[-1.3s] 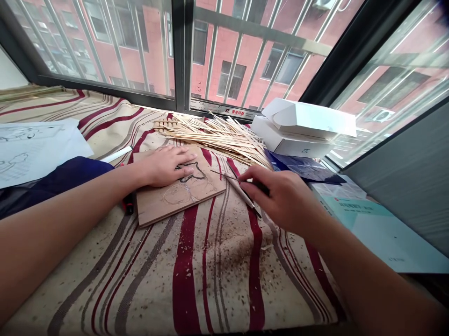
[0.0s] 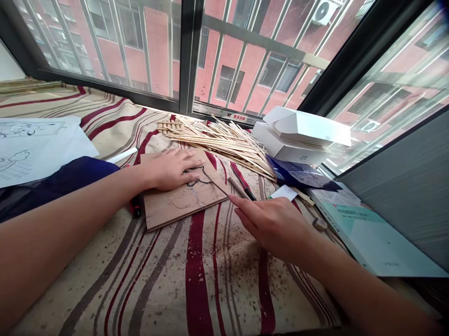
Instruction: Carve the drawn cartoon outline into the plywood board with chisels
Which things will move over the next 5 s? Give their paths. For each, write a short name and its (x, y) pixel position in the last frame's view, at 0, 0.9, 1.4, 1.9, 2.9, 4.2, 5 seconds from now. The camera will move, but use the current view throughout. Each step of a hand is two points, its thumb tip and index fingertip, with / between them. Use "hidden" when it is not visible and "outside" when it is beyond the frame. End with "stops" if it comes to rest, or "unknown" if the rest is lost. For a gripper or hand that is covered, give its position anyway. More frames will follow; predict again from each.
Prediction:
flat metal file with dark handle: (229, 195) (228, 186) (236, 191) (231, 187) (230, 187) (241, 195) (236, 188)
right hand: (243, 212)/(229, 200) (240, 205)/(221, 184) (237, 205)/(221, 186) (236, 202)/(220, 184) (234, 204)/(218, 183) (256, 225)/(226, 195) (245, 205)/(226, 181)

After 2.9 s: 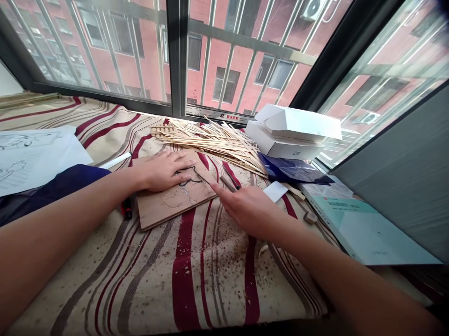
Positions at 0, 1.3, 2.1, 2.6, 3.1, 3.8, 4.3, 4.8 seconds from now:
flat metal file with dark handle: (213, 185) (222, 192) (219, 186) (232, 186) (228, 196) (228, 196) hidden hidden
slim metal carving chisel: (229, 185) (229, 185) (229, 185) (229, 185) (224, 184) (205, 161) (206, 164) (203, 165)
right hand: (225, 202)/(211, 183) (247, 222)/(218, 194) (236, 203)/(218, 180) (231, 192)/(231, 178) (228, 186)/(226, 182) (212, 118)/(215, 147) (212, 117)/(209, 141) (206, 124)/(212, 143)

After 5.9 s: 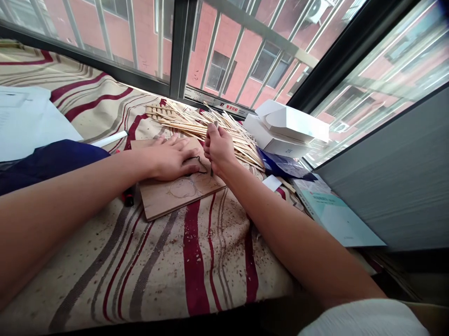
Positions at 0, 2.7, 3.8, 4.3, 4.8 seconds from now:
plywood board with cartoon outline: (179, 180) (175, 174) stops
slim metal carving chisel: hidden (217, 156) (209, 151) stops
left hand: (201, 168)/(197, 152) (207, 196)/(203, 159) (210, 198)/(202, 162) (208, 196)/(201, 160) (205, 196)/(201, 161)

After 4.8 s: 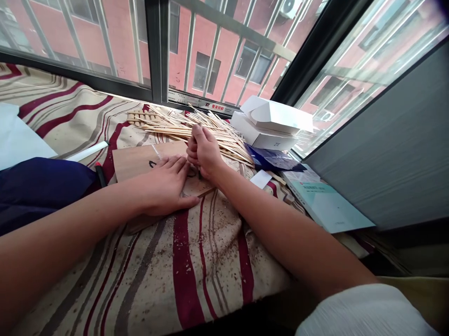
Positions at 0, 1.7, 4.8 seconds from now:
right hand: (191, 124)/(196, 138) (184, 123)/(192, 138) (200, 128)/(203, 141)

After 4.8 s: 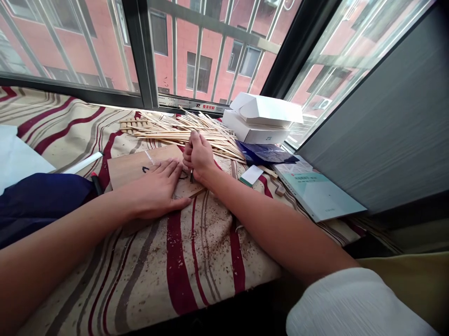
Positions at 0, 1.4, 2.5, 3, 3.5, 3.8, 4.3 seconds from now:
slim metal carving chisel: (192, 159) hidden (196, 159) (195, 154) (180, 153) (193, 158) (194, 157)

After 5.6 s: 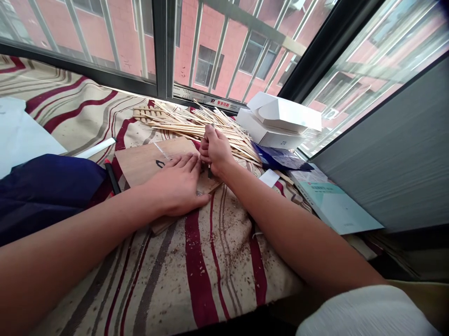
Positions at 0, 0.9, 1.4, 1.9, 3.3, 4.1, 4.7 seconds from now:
left hand: (209, 195)/(200, 160) (210, 195)/(201, 161) (210, 194)/(201, 161) (208, 194)/(199, 161) (165, 234)/(200, 172) (174, 239)/(200, 170) (174, 237)/(201, 166)

